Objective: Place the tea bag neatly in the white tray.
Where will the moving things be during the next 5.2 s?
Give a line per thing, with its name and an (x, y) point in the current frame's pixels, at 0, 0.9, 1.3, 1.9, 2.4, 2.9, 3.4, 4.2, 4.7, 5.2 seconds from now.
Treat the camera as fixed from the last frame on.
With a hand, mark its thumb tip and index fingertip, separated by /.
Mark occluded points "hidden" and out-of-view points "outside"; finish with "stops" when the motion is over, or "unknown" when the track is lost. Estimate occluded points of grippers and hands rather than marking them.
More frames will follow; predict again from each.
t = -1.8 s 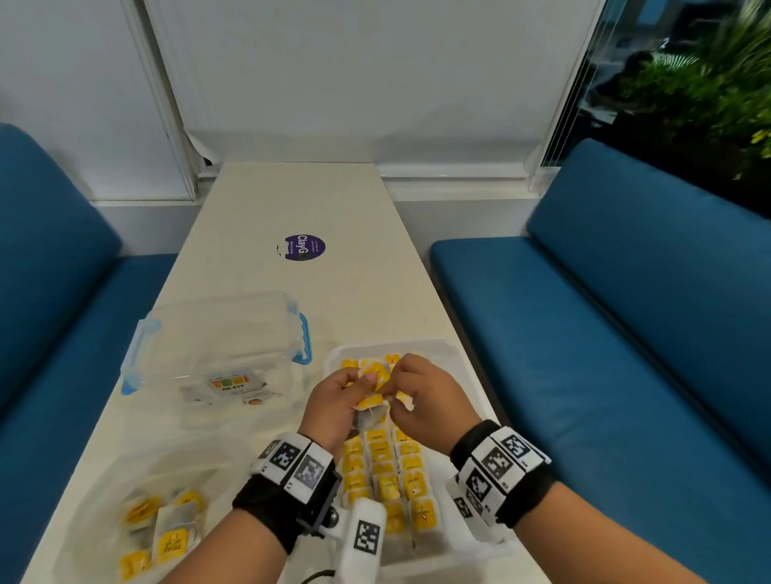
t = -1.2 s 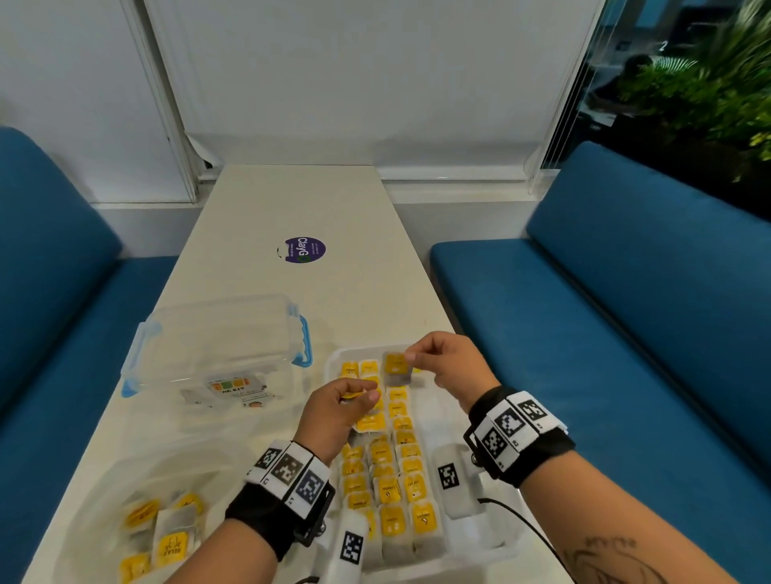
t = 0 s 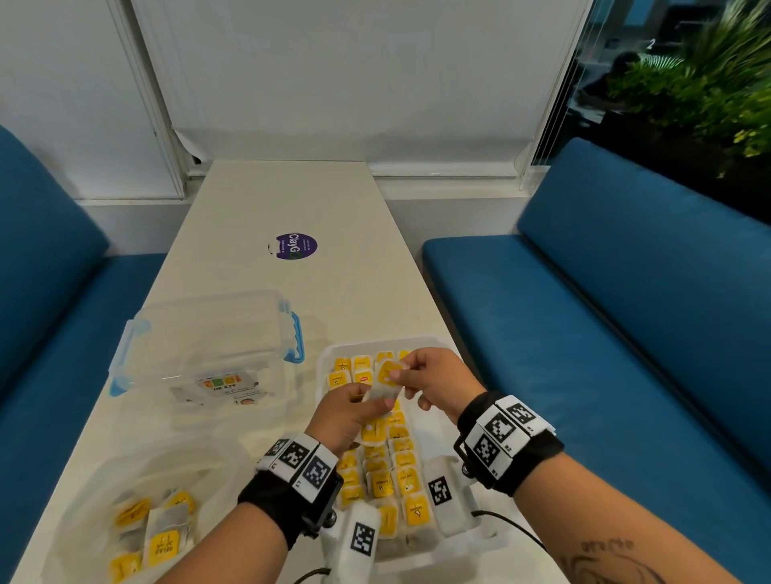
yellow-tagged tea bag: (387, 377) (413, 371) (407, 368) stops
yellow-tagged tea bag: hidden hidden hidden hidden (379, 458) (389, 374) (415, 358) (412, 379) stops
yellow-tagged tea bag: (373, 431) (345, 436) (339, 439) (318, 458) (343, 478) (376, 413) (370, 421) (353, 432) (360, 425) (373, 413)
left hand: (393, 391)/(388, 394) (349, 400)/(357, 394) (344, 402)/(351, 395) (322, 415)/(330, 409) (378, 428)/(366, 443) (384, 375)/(385, 371) (374, 392)/(375, 382) (357, 399)/(358, 389) (353, 388)/(360, 386) (354, 380)/(364, 379)
right hand: (388, 373)/(397, 374) (420, 363)/(423, 356) (402, 372)/(405, 358) (370, 509)/(373, 490) (372, 443)/(373, 431) (393, 368)/(408, 381) (428, 350)/(425, 346) (417, 379)/(413, 368) (411, 357)/(419, 344) (374, 405)/(386, 399)

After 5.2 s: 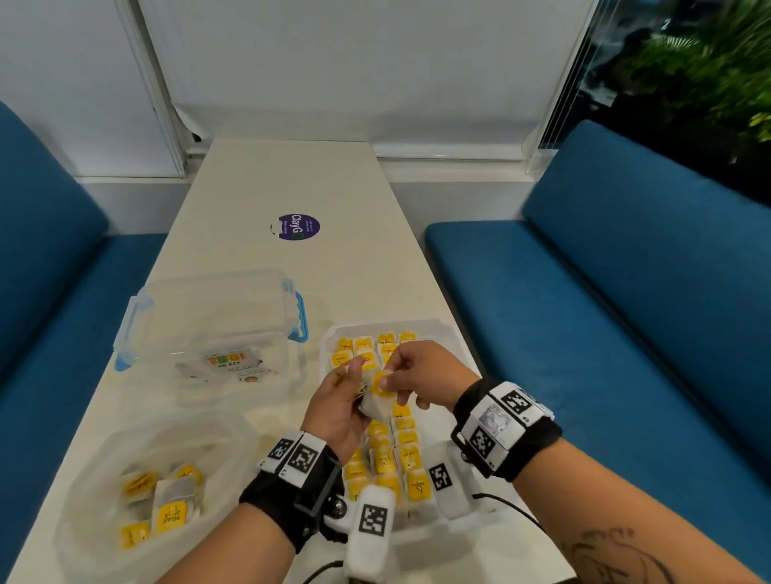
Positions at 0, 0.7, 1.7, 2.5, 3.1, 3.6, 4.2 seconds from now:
yellow-tagged tea bag: (377, 391) (398, 353) (418, 374) hidden hidden hidden (416, 373)
yellow-tagged tea bag: hidden (340, 400) (340, 394) (369, 388) (376, 375) (381, 385) (406, 361)
left hand: (358, 359)/(368, 358) (354, 386)/(347, 373) (357, 393)/(349, 371) (364, 365)/(381, 363) (369, 369)/(370, 369) (376, 386)/(369, 364) (355, 382)/(359, 373)
right hand: (378, 384)/(390, 378) (407, 343)/(410, 343) (417, 366)/(418, 367) (381, 396)/(375, 370) (386, 376)/(388, 360) (374, 375)/(383, 376) (412, 349)/(413, 350)

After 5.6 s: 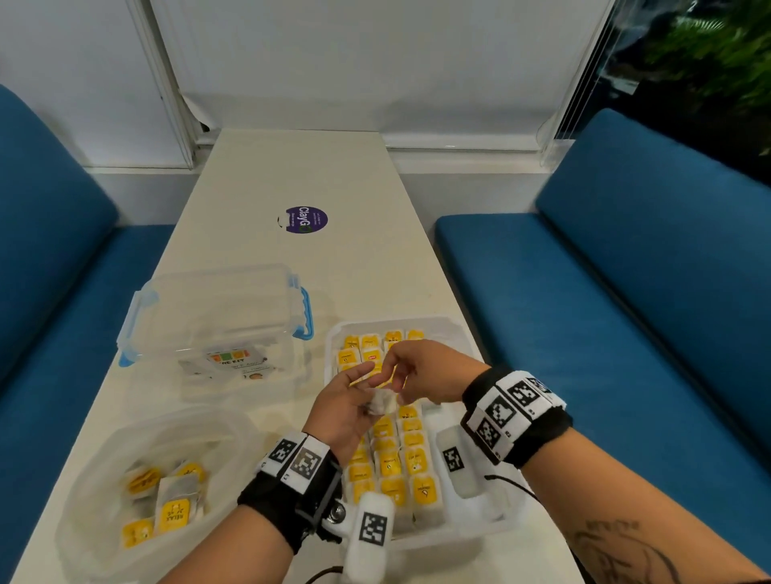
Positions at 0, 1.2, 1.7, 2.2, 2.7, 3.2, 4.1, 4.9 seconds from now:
yellow-tagged tea bag: (381, 401) (384, 405) (387, 418) (423, 377) (435, 406) (429, 404) stops
translucent plastic bag: (157, 491) (157, 491) (157, 491) (157, 491) (157, 491) (157, 491) (157, 491) (142, 507)
bunch of yellow-tagged tea bags: (164, 501) (164, 501) (164, 501) (164, 501) (164, 501) (164, 501) (164, 501) (141, 526)
left hand: (375, 387)/(377, 364) (378, 381)/(401, 395) (391, 394)/(402, 388) (355, 392)/(372, 376) (330, 420)/(339, 374) (331, 420)/(340, 376) (125, 451)/(84, 402) (88, 510)/(112, 473)
right hand: (401, 400)/(385, 382) (396, 403)/(385, 379) (394, 414)/(393, 398) (429, 364)/(424, 359) (445, 396)/(438, 391) (439, 404)/(442, 397) (169, 470)/(158, 466) (150, 522)/(141, 495)

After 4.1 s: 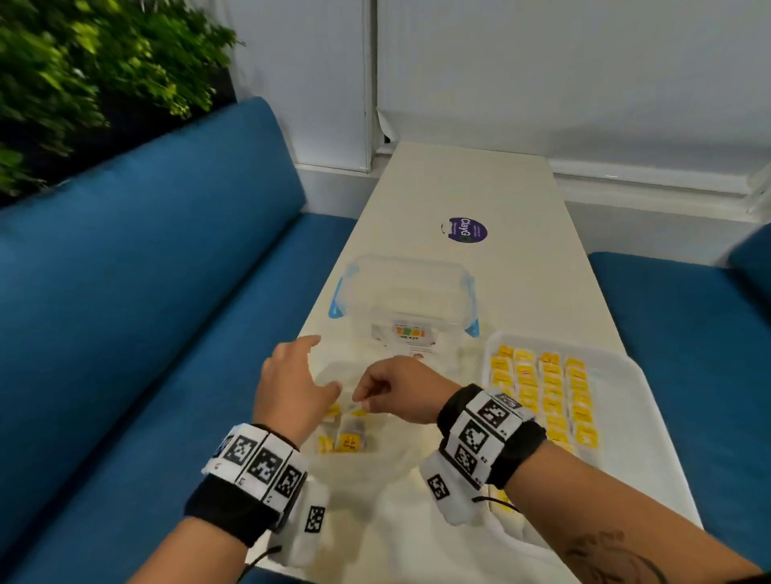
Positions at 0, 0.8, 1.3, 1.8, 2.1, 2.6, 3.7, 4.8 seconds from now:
translucent plastic bag: (355, 434) (347, 426) (335, 431) (344, 414) (351, 409) (358, 409) (354, 427) (330, 424)
bunch of yellow-tagged tea bags: (342, 430) (322, 443) (331, 432) (332, 440) hidden hidden (341, 425) (461, 350)
left hand: (337, 380)/(316, 335) (299, 415)/(316, 394) (285, 418)/(286, 420) (286, 403)/(301, 386) (293, 401)/(309, 392) (295, 396)/(317, 380) (283, 397)/(297, 397) (422, 320)/(488, 335)
right hand: (366, 405)/(356, 400) (329, 443)/(322, 420) (349, 444)/(361, 447) (326, 435)/(339, 430) (333, 433)/(335, 431) (345, 427)/(352, 416) (346, 426)/(341, 419) (435, 361)/(438, 351)

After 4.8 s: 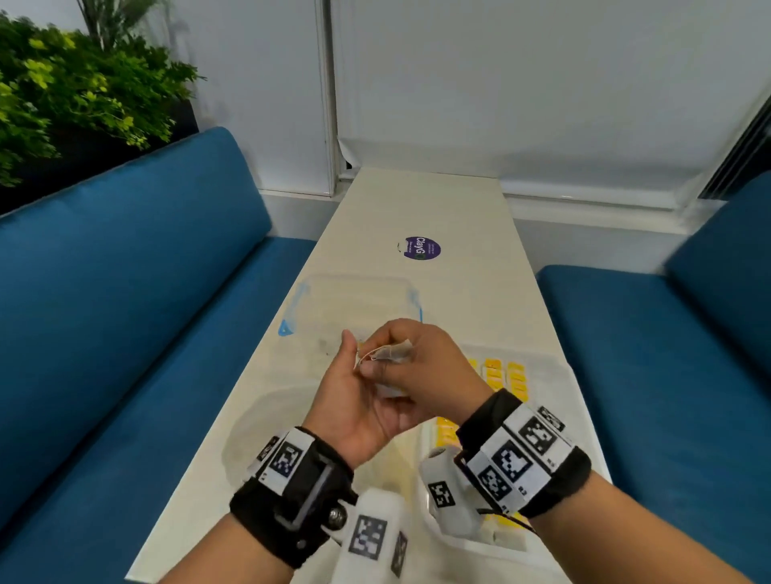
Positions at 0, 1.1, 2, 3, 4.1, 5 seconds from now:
bunch of yellow-tagged tea bags: (385, 354) (501, 394) (484, 412) (467, 419) (465, 428) (475, 416)
yellow-tagged tea bag: hidden hidden (502, 407) (537, 426) (531, 455) (534, 450)
left hand: (353, 329)/(413, 340) (503, 359)/(515, 372) (495, 382)/(493, 387) (467, 390)/(467, 399) (467, 396)/(466, 403) (480, 390)/(491, 398)
right hand: (363, 366)/(363, 356) (517, 382)/(527, 370) (505, 403)/(498, 391) (539, 409)/(543, 421) (546, 452)/(541, 450) (490, 427)/(504, 417)

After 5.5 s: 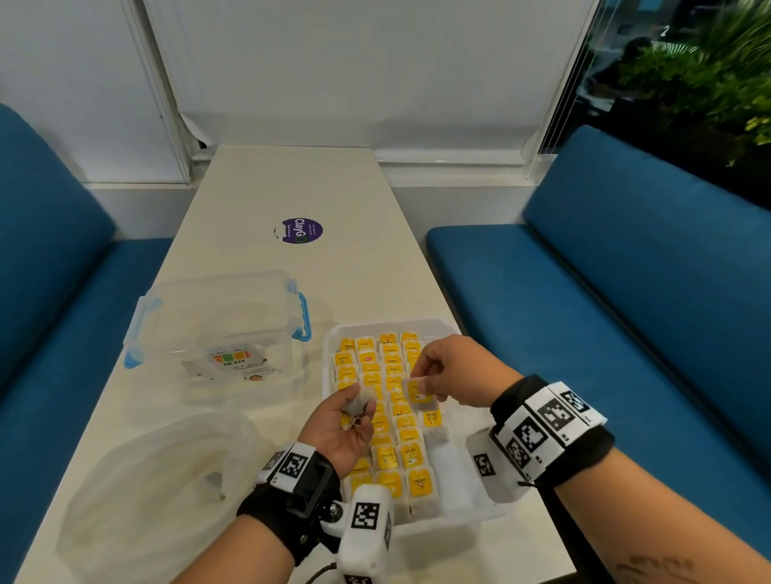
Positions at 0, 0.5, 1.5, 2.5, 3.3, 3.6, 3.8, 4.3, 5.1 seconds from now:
bunch of yellow-tagged tea bags: (357, 405) (359, 406) (369, 407) (378, 386) (386, 392) (377, 407) (375, 415) (363, 407) (363, 421)
yellow-tagged tea bag: (420, 393) (444, 410) (438, 433) stops
yellow-tagged tea bag: hidden hidden hidden hidden hidden (403, 394) (396, 386) (390, 386) (427, 407)
left hand: (362, 385)/(365, 392) (364, 389)/(363, 395) (370, 391)/(371, 397) (389, 387)/(385, 377) (394, 397)/(399, 386) (393, 397)/(394, 385) (387, 373)/(403, 387) (379, 374)/(382, 376) (378, 395)/(382, 398)
right hand: (415, 381)/(415, 380) (446, 396)/(442, 398) (427, 401)/(430, 398) (402, 382)/(402, 383) (407, 395)/(399, 374) (397, 408)/(390, 376) (400, 397)/(397, 375) (397, 399)/(393, 377) (438, 394)/(442, 399)

